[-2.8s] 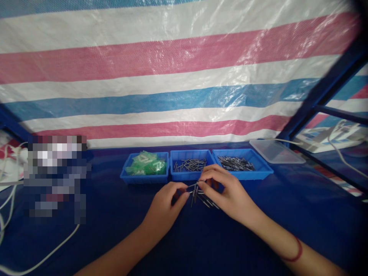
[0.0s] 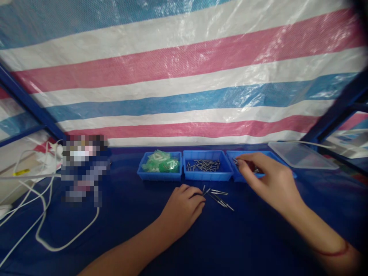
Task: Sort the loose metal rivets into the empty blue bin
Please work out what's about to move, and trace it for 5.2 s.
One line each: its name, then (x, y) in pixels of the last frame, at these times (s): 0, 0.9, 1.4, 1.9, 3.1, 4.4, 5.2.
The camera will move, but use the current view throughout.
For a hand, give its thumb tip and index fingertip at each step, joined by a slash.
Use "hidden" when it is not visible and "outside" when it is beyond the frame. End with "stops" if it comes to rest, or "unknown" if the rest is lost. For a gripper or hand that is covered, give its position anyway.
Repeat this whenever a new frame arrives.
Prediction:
metal rivet: hidden hidden hidden hidden (204, 190) (202, 187) (257, 150)
left hand: (205, 205)/(208, 202) (202, 201)/(216, 200) (200, 190)/(200, 192) (199, 190)/(201, 191) (202, 198)/(209, 196) (200, 189)/(200, 188) (202, 200)/(205, 196)
right hand: (241, 164)/(237, 163) (210, 199)/(204, 199) (206, 193)/(203, 196) (207, 193)/(206, 195) (226, 179)/(222, 182) (205, 191)/(202, 195) (264, 152)/(261, 154)

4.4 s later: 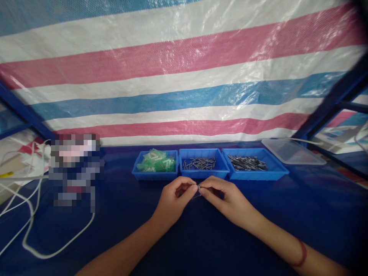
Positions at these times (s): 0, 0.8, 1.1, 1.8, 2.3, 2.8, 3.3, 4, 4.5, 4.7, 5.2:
metal rivet: (198, 186) (253, 148) hidden hidden hidden hidden hidden hidden hidden hidden hidden
metal rivet: (197, 196) (197, 196) (208, 195) (204, 193) (205, 188) hidden hidden hidden hidden hidden hidden
metal rivet: (218, 190) (218, 190) (218, 190) (218, 190) (218, 190) (218, 190) (218, 190) (219, 192) (212, 181) stops
left hand: (196, 189)/(196, 187) (199, 199)/(201, 195) (199, 195)/(202, 198) (197, 190)/(197, 188) (196, 189)/(197, 187) (205, 198)/(208, 192) (215, 193)/(213, 191) (211, 190)/(210, 192) (207, 183)/(209, 186) (209, 184)/(210, 183) (208, 182)/(208, 182)
right hand: (201, 190)/(198, 194) (259, 149)/(256, 152) (241, 165)/(236, 168) (204, 198)/(201, 202) (205, 192)/(204, 194) (244, 156)/(241, 158) (230, 191)/(231, 199) (232, 193)/(229, 195) (215, 183)/(215, 186) (216, 181)/(215, 184) (222, 184)/(219, 188)

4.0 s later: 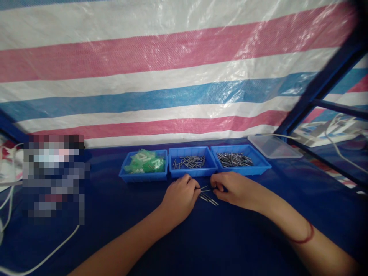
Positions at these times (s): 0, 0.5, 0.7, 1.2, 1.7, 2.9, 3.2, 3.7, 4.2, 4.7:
metal rivet: (208, 190) (200, 180) (200, 180) (201, 180) hidden hidden hidden hidden hidden hidden
metal rivet: hidden hidden hidden (207, 197) (207, 197) (196, 178) (215, 161) hidden hidden hidden
metal rivet: hidden (201, 191) (201, 191) (201, 191) (201, 191) (201, 191) (200, 192) (199, 194) (198, 188) (191, 190)
left hand: (199, 189)/(199, 191) (196, 183)/(198, 185) (197, 184)/(199, 182) (197, 182)/(197, 181) (199, 195)/(200, 192) (195, 181)/(194, 182) (202, 193)/(199, 186) (197, 192)/(195, 194) (192, 187)/(191, 184) (190, 188)/(184, 178)
right hand: (219, 191)/(216, 193) (203, 182)/(203, 185) (203, 180)/(203, 183) (209, 183)/(207, 187) (243, 153)/(249, 159) (202, 182)/(201, 186) (222, 166)/(220, 170) (238, 155)/(237, 159) (200, 194)/(199, 200) (194, 194)/(198, 203)

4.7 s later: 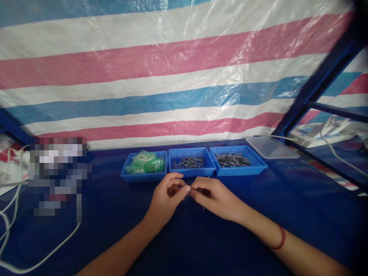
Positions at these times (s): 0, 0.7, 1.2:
left hand: (188, 187)/(183, 177) (188, 190)/(186, 181) (199, 210)/(209, 203)
right hand: (192, 192)/(196, 201) (194, 189)/(196, 194) (239, 149)/(237, 150)

